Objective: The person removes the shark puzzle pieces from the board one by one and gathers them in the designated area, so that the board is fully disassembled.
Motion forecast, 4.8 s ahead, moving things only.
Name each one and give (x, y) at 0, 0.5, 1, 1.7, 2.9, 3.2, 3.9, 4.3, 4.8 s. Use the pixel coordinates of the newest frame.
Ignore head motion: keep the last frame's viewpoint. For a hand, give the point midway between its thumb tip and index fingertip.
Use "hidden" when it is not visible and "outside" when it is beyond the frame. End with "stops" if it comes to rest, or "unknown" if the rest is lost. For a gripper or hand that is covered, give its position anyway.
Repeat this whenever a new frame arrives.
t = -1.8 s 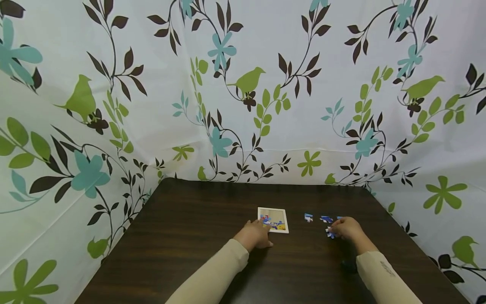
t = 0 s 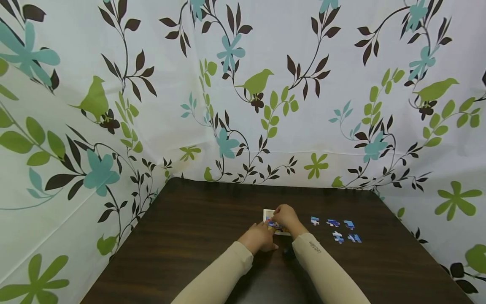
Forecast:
pink and blue puzzle piece: (271, 223) (271, 222) (271, 222) (270, 221) (270, 219) (274, 215) (327, 232) (319, 234) (319, 234)
right hand: (273, 221) (272, 224) (272, 223) (273, 222) (272, 223) (277, 218) (329, 232) (323, 235) (324, 237)

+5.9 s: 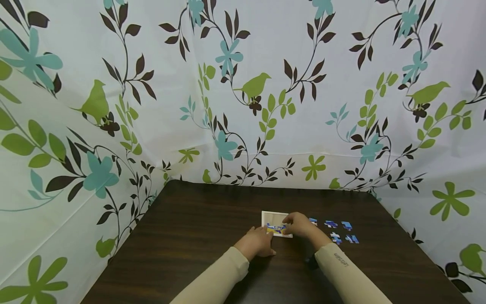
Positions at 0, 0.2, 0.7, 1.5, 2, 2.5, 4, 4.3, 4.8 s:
yellow corner puzzle piece with blue top: (286, 231) (285, 231) (285, 230) (295, 223) (343, 241) (359, 254) stops
right hand: (283, 232) (280, 234) (280, 233) (295, 223) (347, 238) (359, 252) (295, 228) (278, 229) (276, 230)

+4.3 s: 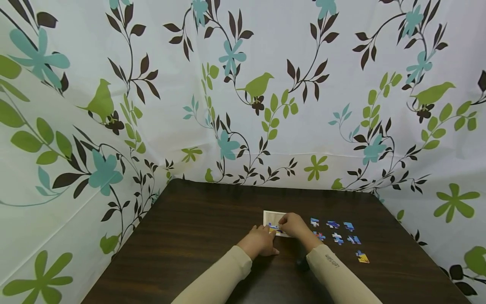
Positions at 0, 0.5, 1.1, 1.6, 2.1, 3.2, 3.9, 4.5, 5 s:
blue, white and yellow edge puzzle piece: (278, 230) (278, 229) (278, 229) (278, 228) (318, 237) (342, 255) stops
right hand: (279, 229) (278, 230) (278, 231) (279, 229) (321, 235) (346, 255) (345, 255) (290, 231) (271, 229)

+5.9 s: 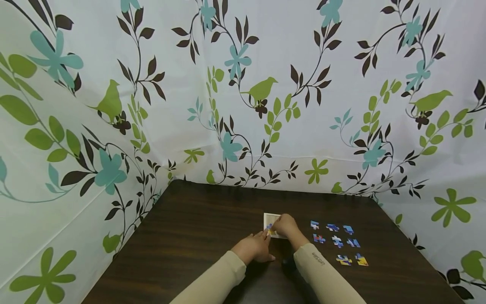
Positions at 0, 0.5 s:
blue and yellow corner puzzle piece: (271, 229) (280, 224)
right hand: (274, 233) (283, 226)

